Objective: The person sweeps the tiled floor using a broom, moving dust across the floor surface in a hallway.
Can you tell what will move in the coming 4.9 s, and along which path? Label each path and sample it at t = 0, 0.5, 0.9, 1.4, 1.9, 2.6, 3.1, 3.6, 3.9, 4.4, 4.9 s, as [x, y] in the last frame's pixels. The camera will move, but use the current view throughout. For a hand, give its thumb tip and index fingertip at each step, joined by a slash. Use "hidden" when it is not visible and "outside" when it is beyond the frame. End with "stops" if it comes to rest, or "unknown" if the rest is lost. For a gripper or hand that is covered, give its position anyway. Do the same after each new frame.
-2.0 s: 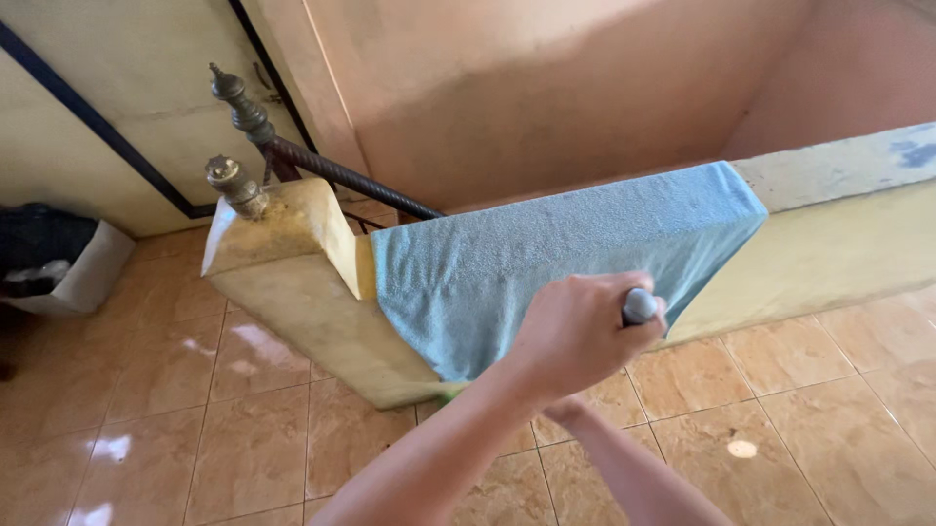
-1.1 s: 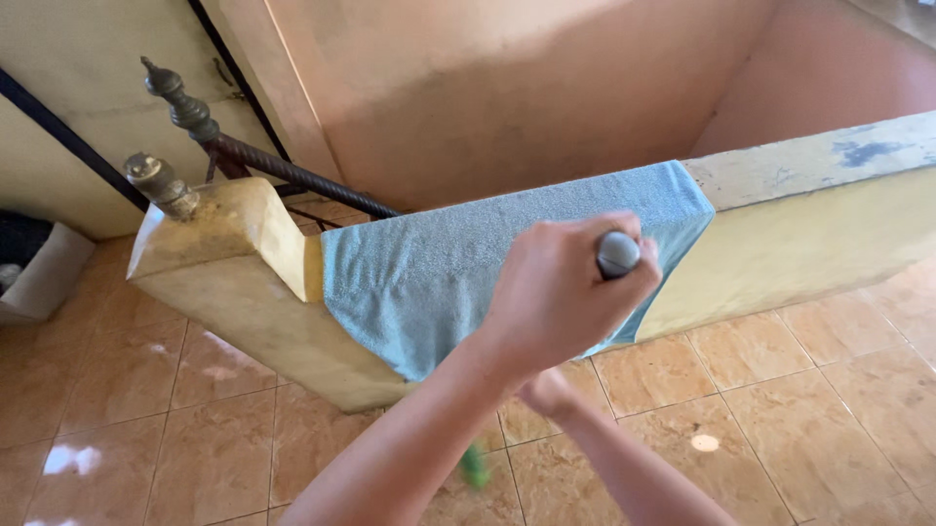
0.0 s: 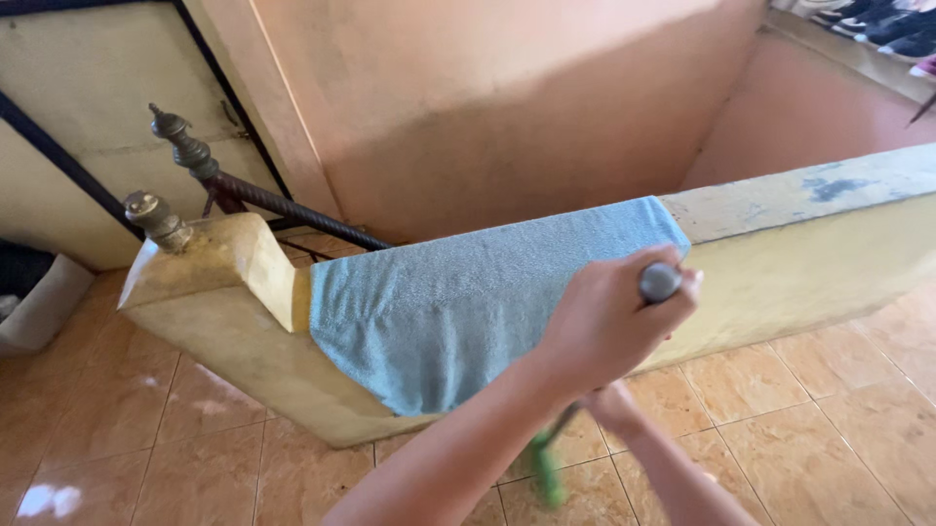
broom with gray handle and green head: [588, 392] [622, 436] [701, 409] [632, 420] [721, 406] outside outside outside outside outside outside
left hand: [687, 291]/[663, 316] [762, 376]/[730, 374] [748, 422]/[736, 420] [831, 331]/[798, 334] [762, 391]/[750, 387] outside outside outside outside outside outside
right hand: [562, 381]/[560, 349] [594, 391]/[577, 370] [670, 397]/[666, 380] [617, 410]/[615, 386] [697, 410]/[700, 397] outside outside outside outside outside outside

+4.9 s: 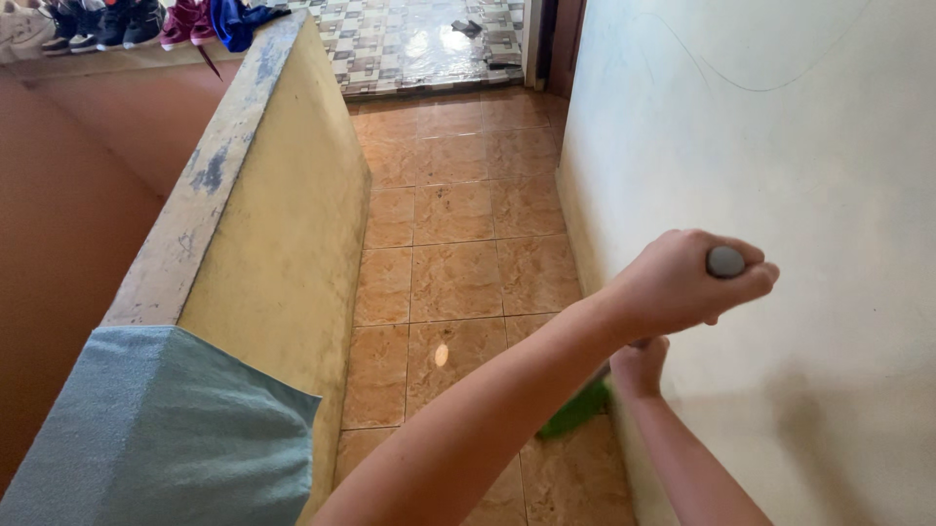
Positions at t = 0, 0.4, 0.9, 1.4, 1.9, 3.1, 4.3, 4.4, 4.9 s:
broom with gray handle and green head: [638, 348] [618, 309] [595, 355] [530, 292] [493, 331] [495, 292] [576, 207] [576, 204] [605, 199]
left hand: [770, 280]/[758, 293] [753, 311]/[708, 325] [704, 245]/[681, 279] [618, 283]/[587, 290] [537, 207]/[543, 231] [530, 217]/[525, 236] [631, 110]/[608, 136] [633, 121]/[607, 143] [683, 71]/[655, 101]
right hand: [613, 324]/[622, 328] [599, 299]/[598, 302] [578, 348]/[573, 349] [530, 296]/[526, 297] [498, 332]/[494, 334] [497, 288]/[497, 289] [566, 221]/[564, 222] [563, 204]/[566, 206] [591, 223]/[582, 230]

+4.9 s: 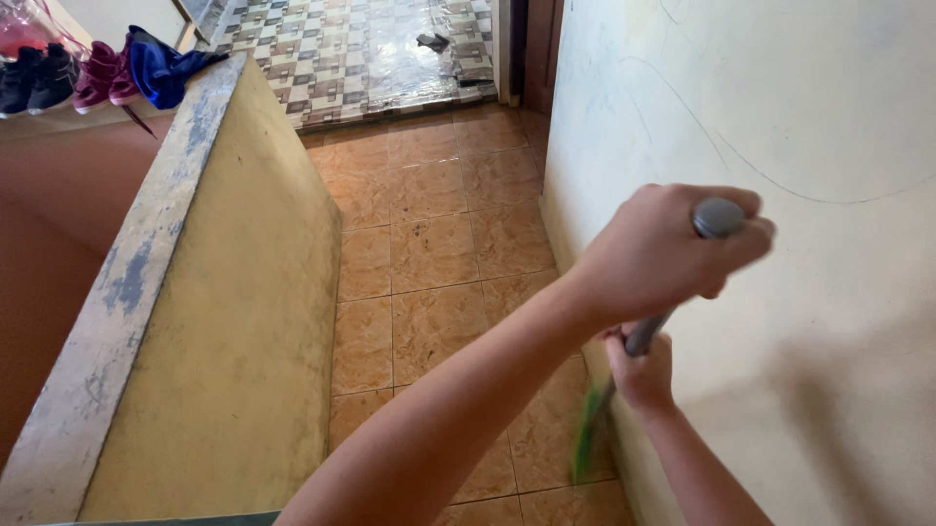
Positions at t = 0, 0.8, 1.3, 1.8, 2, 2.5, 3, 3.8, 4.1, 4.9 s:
broom with gray handle and green head: [638, 345] [574, 306] [540, 369] [480, 334] [440, 367] [401, 425] [282, 510] [248, 471] [172, 491] [203, 435]
left hand: [760, 239]/[719, 275] [674, 299]/[640, 319] [591, 244]/[578, 282] [559, 336]/[531, 356] [480, 260]/[469, 300] [429, 394]/[424, 420] [181, 463]/[209, 478] [91, 492]/[82, 503] outside [59, 373]/[69, 396]
right hand: [612, 336]/[601, 345] [554, 297]/[547, 303] [528, 363]/[519, 365] [474, 322]/[472, 323] [440, 355]/[436, 357] [398, 393]/[398, 391] [314, 457]/[318, 449] [271, 443]/[257, 430] [225, 477]/[215, 468] [204, 429]/[185, 426]

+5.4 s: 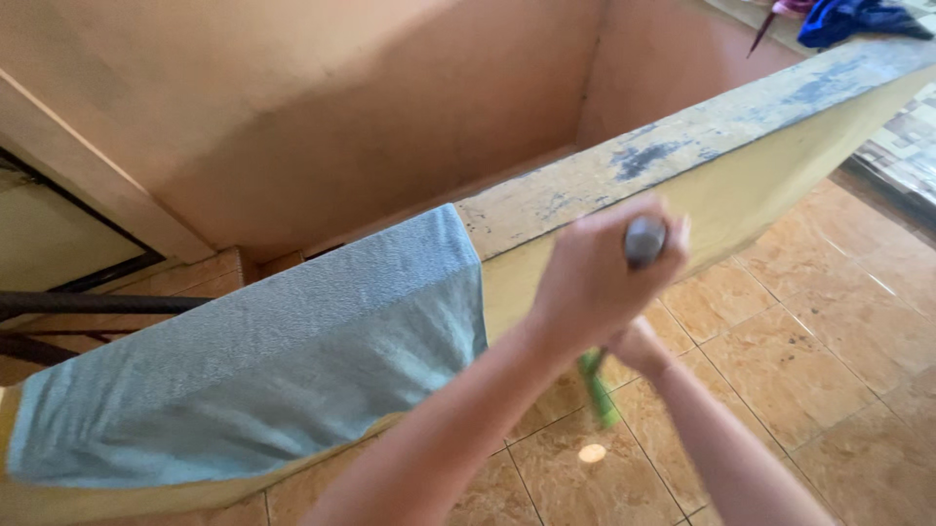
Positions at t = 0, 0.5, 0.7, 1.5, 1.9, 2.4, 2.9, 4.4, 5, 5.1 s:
broom with gray handle and green head: [611, 339] [628, 401] [696, 398] [596, 398] [655, 340] [508, 317] [567, 307] [755, 302] [695, 321] [692, 316]
left hand: [679, 236]/[664, 254] [791, 322]/[769, 321] [803, 342]/[785, 348] [767, 303]/[749, 306] [680, 334]/[669, 332] [591, 174]/[579, 197] [620, 198]/[601, 209] [843, 231]/[825, 240] [886, 163]/[849, 188] [879, 169]/[843, 192]
right hand: [583, 331]/[578, 313] [575, 384]/[575, 352] [653, 370]/[643, 345] [555, 366]/[556, 342] [650, 328]/[640, 326] [496, 342]/[495, 331] [544, 317]/[540, 289] [742, 255]/[714, 253] [617, 325]/[617, 293] [623, 320]/[622, 289]

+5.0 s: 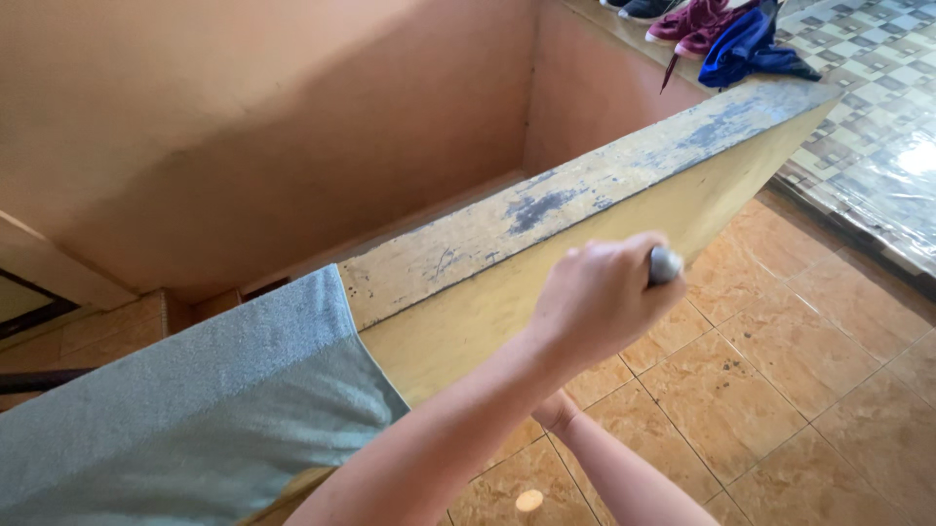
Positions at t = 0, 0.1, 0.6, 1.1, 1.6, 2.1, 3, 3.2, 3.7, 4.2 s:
broom with gray handle and green head: [553, 397] [552, 391] [628, 314] [566, 350] [611, 354] [655, 457] outside outside outside outside
left hand: [685, 260]/[658, 281] [680, 266]/[654, 284] [652, 295]/[642, 289] [709, 217]/[693, 223] [645, 293]/[634, 285] [781, 343]/[751, 362] outside outside outside outside
right hand: [503, 385]/[508, 346] [510, 378]/[515, 341] [602, 306]/[603, 283] [561, 349]/[565, 330] [606, 338]/[615, 319] [648, 456]/[641, 449] [725, 507]/[716, 510] outside outside outside

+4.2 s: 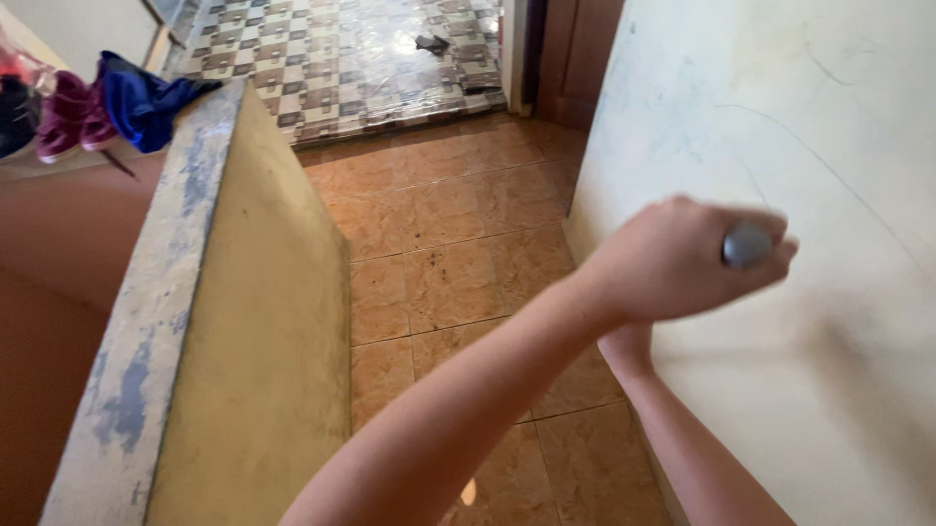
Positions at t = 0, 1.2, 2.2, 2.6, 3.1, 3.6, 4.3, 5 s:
broom with gray handle and green head: [636, 324] [668, 269] [601, 240] [565, 337] [467, 261] [477, 363] [464, 306] [461, 431]
left hand: [790, 263]/[750, 289] [780, 205]/[744, 227] [649, 216]/[627, 228] [569, 221]/[560, 248] [499, 256]/[491, 266] [450, 264]/[448, 283] [491, 313]/[472, 325] [487, 376]/[475, 405]
right hand: [595, 300]/[594, 306] [623, 251]/[624, 268] [613, 226]/[596, 236] [567, 341]/[559, 348] [526, 238]/[506, 242] [498, 366]/[489, 370] [458, 298]/[454, 304] [461, 396]/[453, 398]

